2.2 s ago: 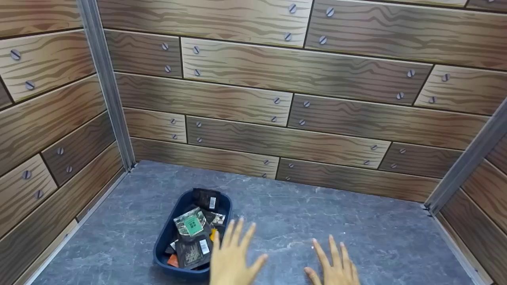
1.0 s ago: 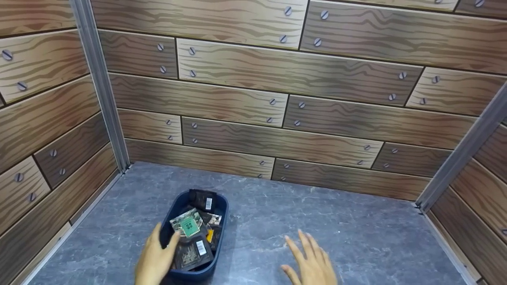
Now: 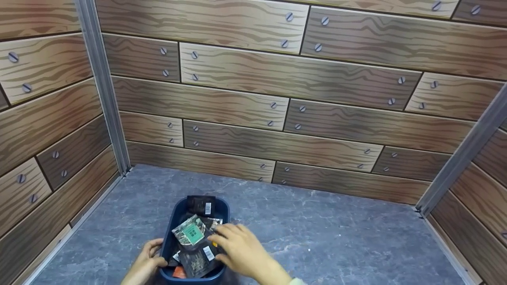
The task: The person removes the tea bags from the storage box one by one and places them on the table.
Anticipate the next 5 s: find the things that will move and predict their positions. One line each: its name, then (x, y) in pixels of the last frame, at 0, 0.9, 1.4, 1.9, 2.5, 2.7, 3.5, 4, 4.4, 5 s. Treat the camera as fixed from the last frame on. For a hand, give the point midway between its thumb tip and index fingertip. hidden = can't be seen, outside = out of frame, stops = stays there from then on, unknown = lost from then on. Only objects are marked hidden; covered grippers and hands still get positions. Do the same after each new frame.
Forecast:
black tea bag with barcode: (199, 259) (196, 265) (196, 261) (207, 238) (244, 214) (257, 213) (259, 225) (258, 225) (262, 228) (262, 228)
right hand: (220, 247) (207, 267) (209, 261) (217, 240) (250, 217) (263, 217) (266, 229) (264, 221) (242, 219) (206, 235)

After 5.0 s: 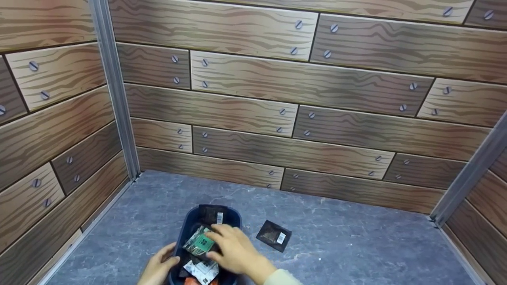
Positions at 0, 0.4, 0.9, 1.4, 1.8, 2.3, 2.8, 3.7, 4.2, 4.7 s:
green-label tea bag: (201, 242) (199, 242) (198, 243) (201, 240) (219, 231) (261, 223) (292, 224) (307, 238) (306, 238) (312, 240)
right hand: (215, 242) (210, 253) (212, 250) (214, 242) (232, 235) (271, 226) (301, 227) (315, 239) (311, 238) (289, 231)

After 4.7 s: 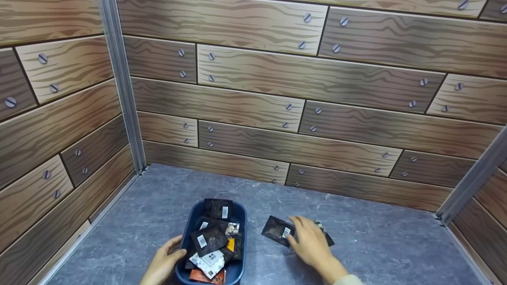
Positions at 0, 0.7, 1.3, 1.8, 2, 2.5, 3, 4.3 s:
black tea bag with barcode: (209, 239) (209, 239) (209, 239) (204, 241) (203, 242) (205, 241) (208, 239) (311, 236)
right hand: (294, 226) (249, 226) (222, 238) (215, 244) (215, 244) (217, 234) (226, 232) (322, 234)

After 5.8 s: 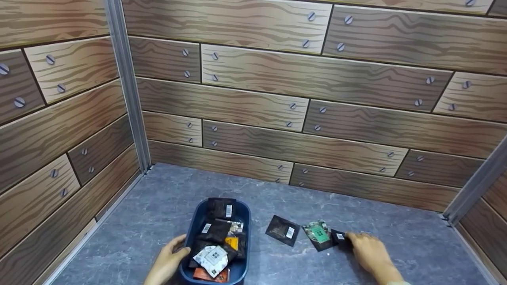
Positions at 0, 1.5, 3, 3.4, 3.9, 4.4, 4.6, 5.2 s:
blue plastic storage box: (215, 242) (215, 242) (216, 242) (215, 242) (227, 243) stops
white-label tea bag: (212, 259) (212, 259) (212, 259) (211, 261) (219, 258) (221, 261) (225, 265) (269, 251)
left hand: (197, 242) (198, 242) (198, 241) (199, 242) (209, 245) stops
right hand: (355, 241) (304, 244) (228, 253) (224, 265) (230, 263) (235, 259) (238, 261) (284, 249)

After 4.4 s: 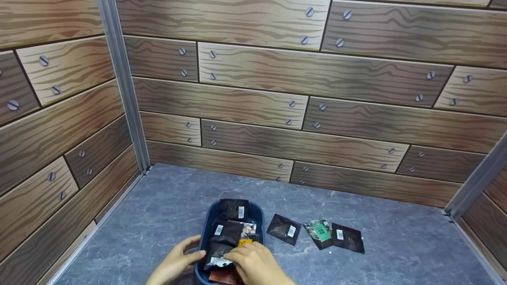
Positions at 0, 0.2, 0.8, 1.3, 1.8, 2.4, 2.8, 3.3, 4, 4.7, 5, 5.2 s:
white-label tea bag: (223, 262) (226, 266) (271, 251) (317, 249) (352, 241) (371, 242) (370, 242) (370, 241) (373, 244) stops
right hand: (237, 259) (240, 261) (286, 249) (329, 247) (364, 242) (383, 245) (379, 250) (377, 250) (346, 242) (285, 243) (261, 246) (252, 248)

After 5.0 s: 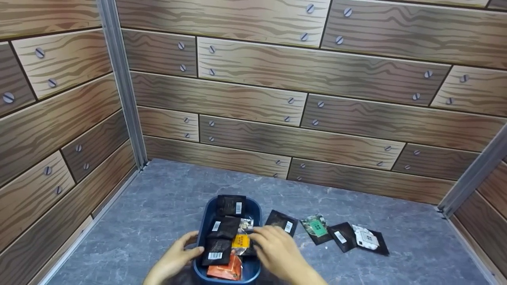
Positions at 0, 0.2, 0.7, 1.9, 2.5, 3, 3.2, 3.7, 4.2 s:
yellow-label tea bag: (242, 242) (242, 242) (237, 244) (239, 243) (260, 238) (301, 238) (320, 240) (356, 235) (380, 237)
right hand: (259, 241) (250, 243) (248, 245) (252, 240) (276, 236) (316, 236) (332, 238) (368, 237) (385, 242)

